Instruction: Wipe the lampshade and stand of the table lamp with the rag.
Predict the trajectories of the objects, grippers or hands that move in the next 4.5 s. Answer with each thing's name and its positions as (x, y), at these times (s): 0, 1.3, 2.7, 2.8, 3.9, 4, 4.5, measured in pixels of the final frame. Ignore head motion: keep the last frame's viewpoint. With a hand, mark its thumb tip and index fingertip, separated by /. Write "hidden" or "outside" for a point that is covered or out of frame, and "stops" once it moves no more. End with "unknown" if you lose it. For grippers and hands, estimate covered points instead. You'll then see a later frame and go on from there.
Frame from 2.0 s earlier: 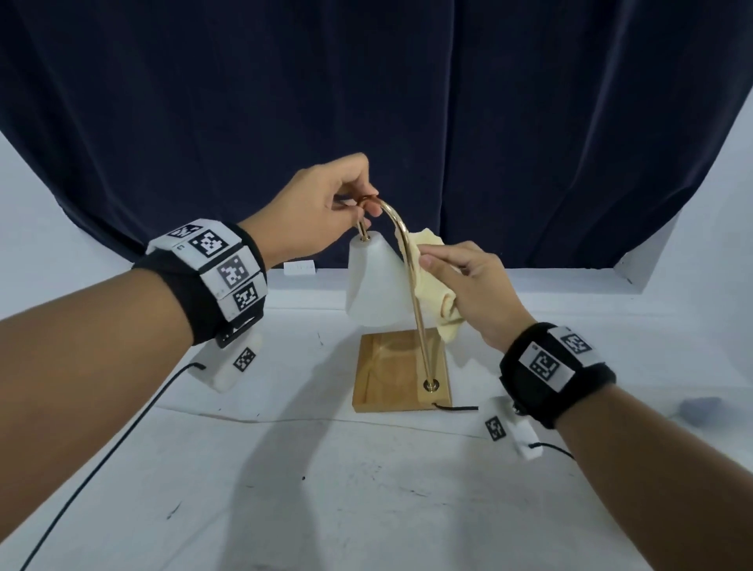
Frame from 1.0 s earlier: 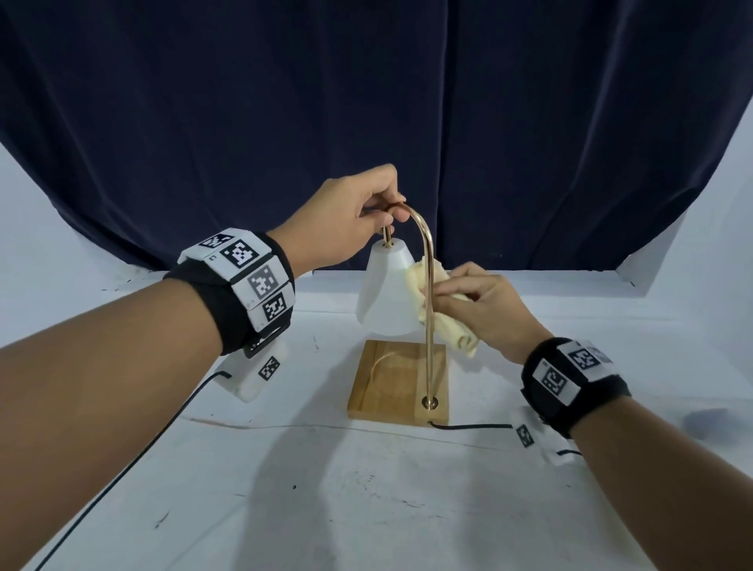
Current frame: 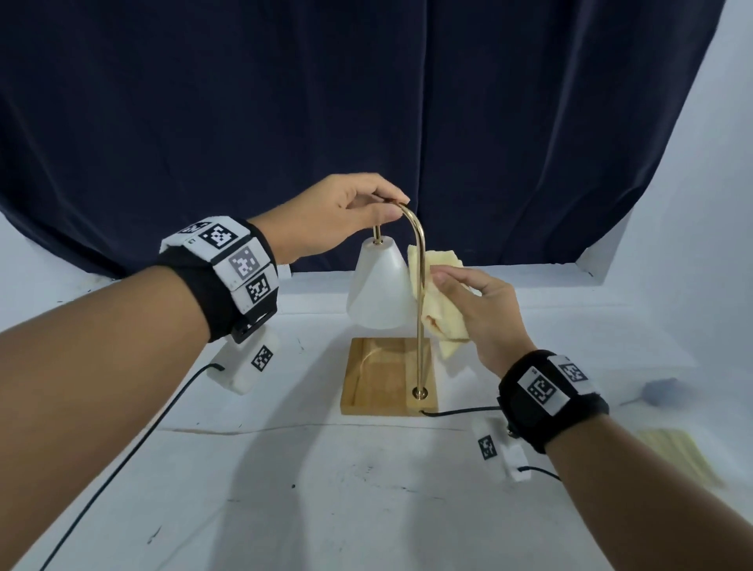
table lamp with white shade and wooden base: (388, 312) (377, 340) (380, 341) stops
pale yellow rag: (439, 299) (411, 305) (433, 323) (440, 342) (423, 324) (426, 315) (427, 328)
left hand: (396, 206)/(406, 204) (389, 235)/(400, 194) (385, 248)/(409, 203) stops
right hand: (439, 274)/(434, 268) (413, 292)/(422, 262) (422, 304)/(405, 302) (400, 358)/(410, 341) (423, 293)/(399, 290) (423, 285)/(400, 289) (425, 298)/(402, 310)

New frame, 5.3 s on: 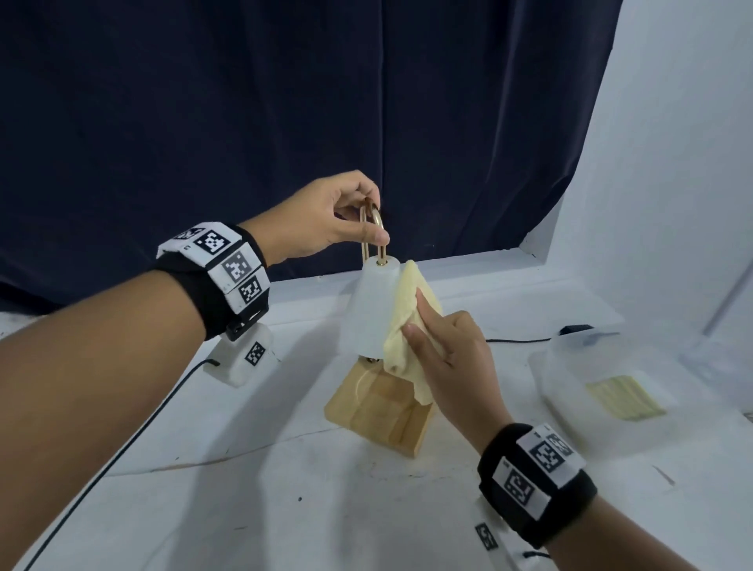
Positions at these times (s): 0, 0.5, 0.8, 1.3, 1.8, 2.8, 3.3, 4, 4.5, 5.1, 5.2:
table lamp with white shade and wooden base: (375, 330) (370, 331) (362, 335) (363, 337) (360, 341) (350, 336) (343, 342) (347, 339) stops
pale yellow rag: (407, 326) (403, 340) (395, 311) (397, 324) (390, 342) (363, 350) (364, 336) (364, 357) (363, 354) (360, 347) (368, 348)
left hand: (386, 243)/(372, 219) (393, 222)/(348, 218) (390, 224)/(333, 226) (370, 209)/(326, 235) (358, 201)/(344, 228) (317, 214)/(352, 198) (328, 214)/(348, 201) (334, 223)/(351, 203) stops
right hand: (414, 327)/(416, 290) (412, 339)/(414, 303) (398, 317)/(400, 282) (405, 331)/(394, 303) (403, 353)/(384, 324) (375, 365)/(358, 340) (375, 344)/(361, 318) (377, 367)/(358, 343) (369, 365)/(353, 344) (367, 360)/(350, 336) (379, 358)/(362, 334)

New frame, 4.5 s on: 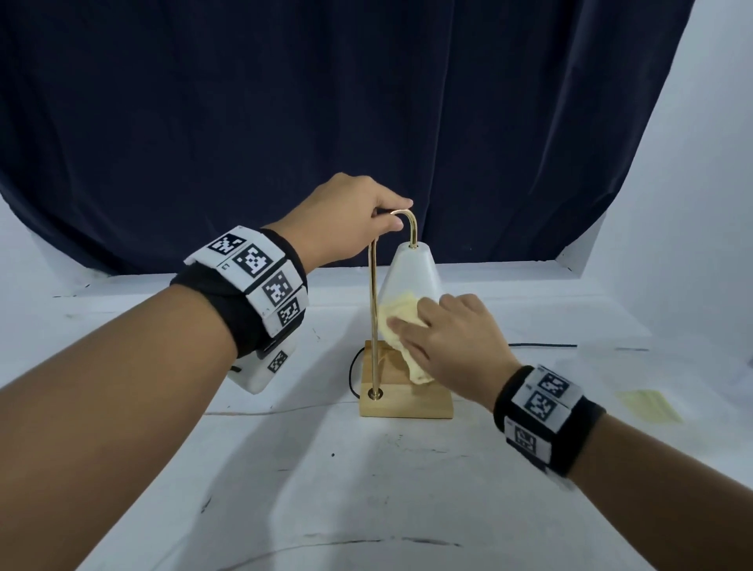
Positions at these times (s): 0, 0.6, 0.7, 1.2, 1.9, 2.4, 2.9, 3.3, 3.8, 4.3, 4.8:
pale yellow rag: (406, 330) (403, 324) (410, 326) (423, 322) (426, 267) (413, 269) (460, 280) (452, 260) (446, 257) stops
left hand: (400, 213)/(413, 195) (399, 212)/(412, 196) (400, 214)/(413, 197) (401, 216)/(411, 196) (403, 213)/(413, 195) (405, 212)/(416, 196) (378, 224)/(412, 205) (380, 222)/(410, 203) (383, 225)/(413, 204) (382, 215)/(404, 201) (382, 213)/(403, 201)
right hand: (410, 340)/(397, 320) (408, 336)/(395, 313) (419, 336)/(406, 312) (427, 328)/(418, 301) (422, 250)/(410, 241) (410, 252)/(399, 246) (438, 247)/(423, 247) (428, 243)/(411, 248) (423, 241)/(404, 246) (420, 241)/(405, 248) (429, 245)/(409, 253)

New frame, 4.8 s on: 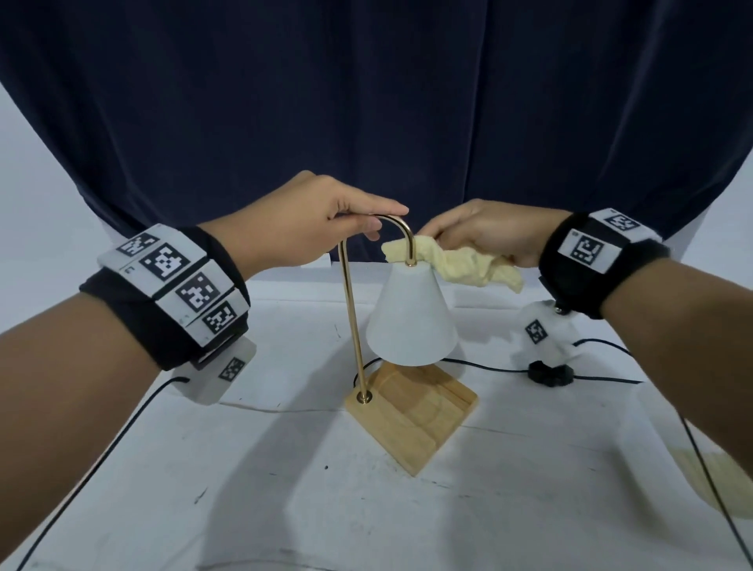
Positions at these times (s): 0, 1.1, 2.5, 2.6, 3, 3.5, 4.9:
table lamp with white shade and wooden base: (405, 341) (396, 342) (394, 344) (392, 343) (390, 344) (391, 344) (384, 311)
pale yellow rag: (456, 263) (419, 313) (445, 328) (427, 322) (431, 323) (433, 330) (413, 322)
left hand: (375, 216)/(403, 201) (373, 214)/(405, 201) (367, 221)/(408, 201) (366, 219)/(408, 200) (367, 219)/(407, 197) (344, 248)/(363, 190) (360, 213)/(377, 168)
right hand: (441, 251)/(414, 260) (438, 321)/(409, 288) (456, 327)/(451, 287) (435, 324)/(426, 284) (439, 321)/(440, 277) (435, 321)/(443, 272) (415, 316)/(425, 272)

